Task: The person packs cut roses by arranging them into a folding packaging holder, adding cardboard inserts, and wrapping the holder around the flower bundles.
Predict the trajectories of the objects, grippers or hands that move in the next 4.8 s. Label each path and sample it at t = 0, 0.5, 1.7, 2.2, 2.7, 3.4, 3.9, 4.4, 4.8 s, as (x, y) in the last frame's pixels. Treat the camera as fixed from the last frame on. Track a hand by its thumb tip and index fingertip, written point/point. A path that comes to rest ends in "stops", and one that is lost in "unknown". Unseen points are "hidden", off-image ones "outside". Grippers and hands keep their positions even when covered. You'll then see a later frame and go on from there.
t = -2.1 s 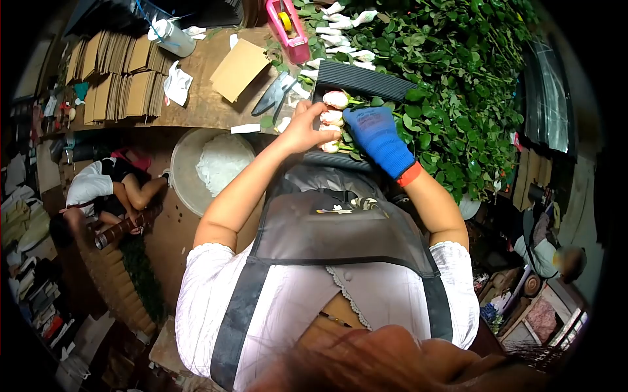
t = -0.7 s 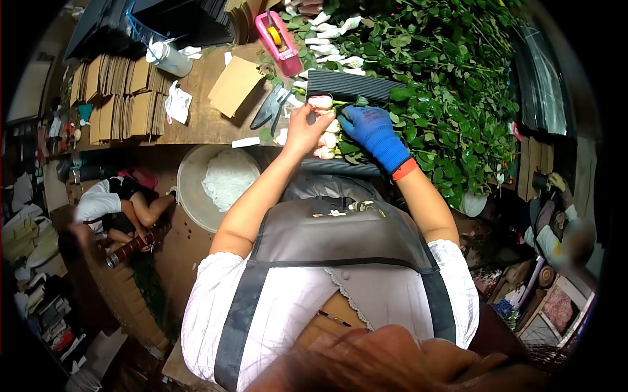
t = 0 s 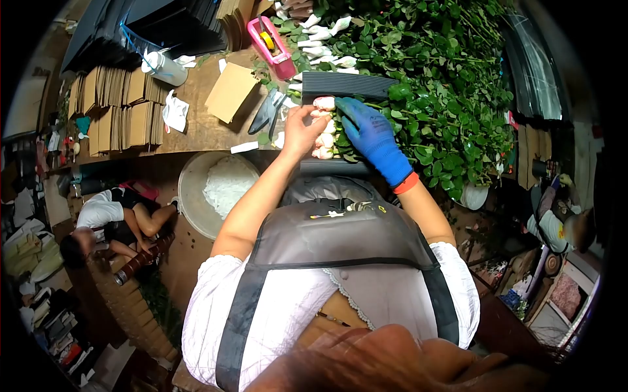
brown cardboard insert: (232, 92) (232, 92) (300, 82) (334, 129) (337, 130) (339, 107) (325, 106) hidden hidden
left hand: (326, 119)/(317, 113) (328, 123)/(319, 114) (330, 124)/(321, 114) (303, 118)/(300, 105) (329, 157)/(335, 107) (339, 117)/(331, 108) (320, 150)/(332, 130) (331, 158)/(331, 143) (271, 130)/(257, 113)
right hand: (345, 119)/(340, 101) (343, 117)/(333, 98) (311, 84)/(316, 87) (343, 129)/(348, 137) (364, 194)/(374, 198) (343, 127)/(349, 117) (341, 76)/(346, 58) (347, 132)/(341, 118) (354, 141)/(338, 118)

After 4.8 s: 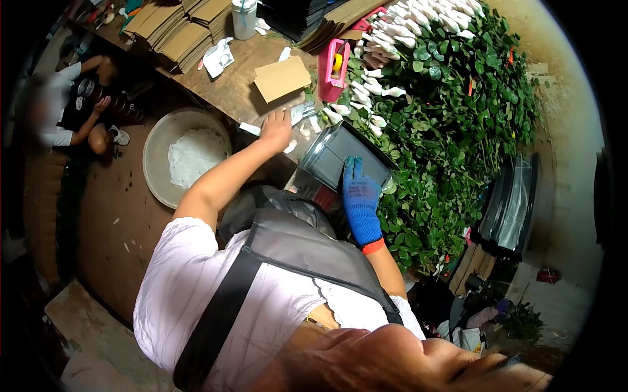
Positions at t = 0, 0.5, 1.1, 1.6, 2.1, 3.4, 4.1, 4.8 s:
black corrugated wrapper with pink roses: (345, 162) (346, 163) (345, 163) (348, 162) (346, 163) (342, 162) (370, 169) (358, 171)
metal plier stapler: (294, 115) (300, 128) (304, 139) (307, 142) (299, 139) (320, 122) (339, 153) (410, 204)
left hand: (286, 132)/(286, 110) (289, 143)/(290, 120) (284, 152)/(299, 135) (286, 151)/(303, 134) (278, 154)/(286, 141) (320, 107)/(320, 104) (334, 177)/(338, 128) (356, 198)/(380, 171)
right hand: (353, 183)/(352, 158) (352, 183)/(352, 159) (354, 183)/(352, 159) (354, 183)/(352, 157) (355, 184)/(353, 159) (357, 185)/(354, 159) (306, 196)/(350, 154) (390, 215)/(397, 206)

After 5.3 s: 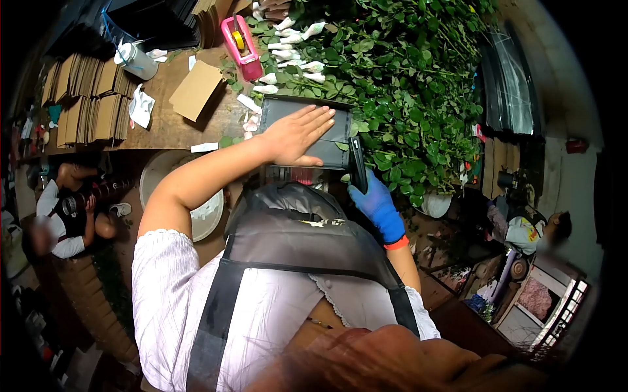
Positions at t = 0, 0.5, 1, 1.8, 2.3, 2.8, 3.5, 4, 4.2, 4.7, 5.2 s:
metal plier stapler: (358, 164) (355, 160) (301, 144) hidden hidden (227, 126) stops
left hand: (322, 161)/(333, 120) (321, 161)/(338, 136) (306, 169)/(306, 131) (248, 59)/(241, 61) (253, 72)/(248, 80) (282, 136)/(263, 141) (237, 121)/(244, 107) (244, 66)/(236, 67) (248, 54)/(243, 60) (253, 82)/(261, 85) (266, 79)/(265, 84)
right hand: (349, 190)/(356, 172) (346, 182)/(356, 163) (311, 178)/(317, 149) (326, 153)/(328, 136) (337, 157)/(338, 142) (329, 151)/(326, 134) (291, 136)/(284, 127) (298, 112)/(295, 94) (291, 84)/(287, 71) (265, 62)/(262, 68) (287, 106)/(280, 113)

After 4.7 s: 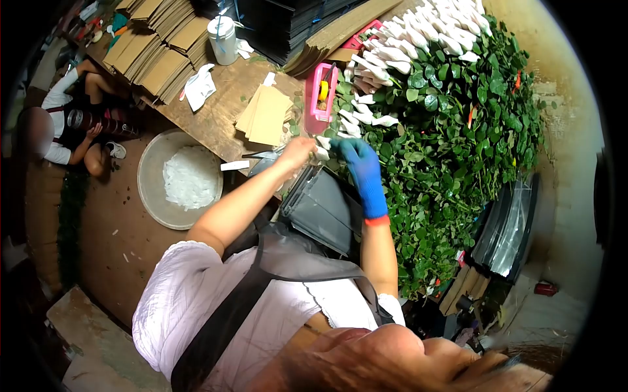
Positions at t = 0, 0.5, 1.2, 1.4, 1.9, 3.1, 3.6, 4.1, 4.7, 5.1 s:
left hand: (316, 141)/(319, 146) (323, 140)/(319, 142) (388, 204)/(396, 196) (398, 215)/(412, 213) (323, 103)/(312, 98) (335, 205)/(315, 201) (272, 211)/(261, 221) (215, 256)/(215, 259) (215, 258)/(214, 261) (211, 256)/(209, 258)
right hand: (344, 142)/(336, 142) (344, 198)/(333, 196) (336, 265)/(329, 263) (334, 245)/(330, 242) unknown

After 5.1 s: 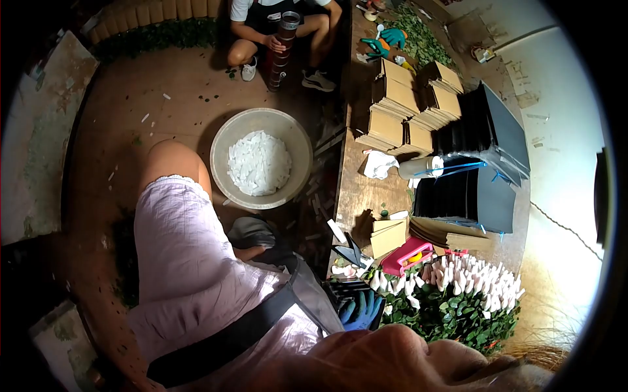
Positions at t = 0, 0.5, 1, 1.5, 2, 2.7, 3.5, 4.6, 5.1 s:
black corrugated wrapper with pink roses: (351, 300) (351, 300) (351, 300) (340, 308) (339, 371) outside outside (139, 363) (138, 330)
left hand: (234, 243)/(224, 237) (233, 239)/(223, 230) (232, 238)/(222, 225) (320, 234)/(315, 232) (361, 369)/outside outside outside (189, 340)/(197, 340) (234, 258)/(241, 251)
right hand: (353, 303)/(365, 293) (353, 302)/(365, 294) (337, 293)/(342, 289) (344, 295)/(350, 303) outside outside outside (120, 360)/(128, 363) (121, 326)/(124, 322)

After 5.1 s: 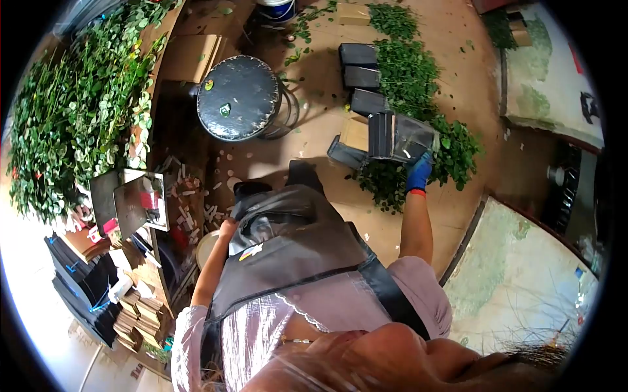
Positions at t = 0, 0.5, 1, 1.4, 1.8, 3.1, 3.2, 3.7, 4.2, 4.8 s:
black corrugated wrapper with pink roses: (402, 137) (376, 102) (376, 102) hidden hidden hidden hidden hidden hidden hidden
bunch of roses with white bud sleeves: hidden hidden hidden (104, 132) (104, 132) (107, 126) (107, 127) (111, 131) (97, 137) (69, 157)
left hand: (240, 220)/(235, 222) (234, 234)/(231, 236) (230, 233)/(230, 236) (147, 255)/(147, 256) (104, 235)/(99, 236) (112, 208)/(113, 213) stops
right hand: (428, 149)/(423, 145) (336, 129)/(335, 129) (212, 153)/(208, 143) (103, 231)/(95, 224) (113, 219)/(109, 217) (121, 132)/(104, 134) (119, 134)/(103, 133) (93, 151)/(82, 152) (95, 161)/(89, 154) (67, 158)/(62, 164)

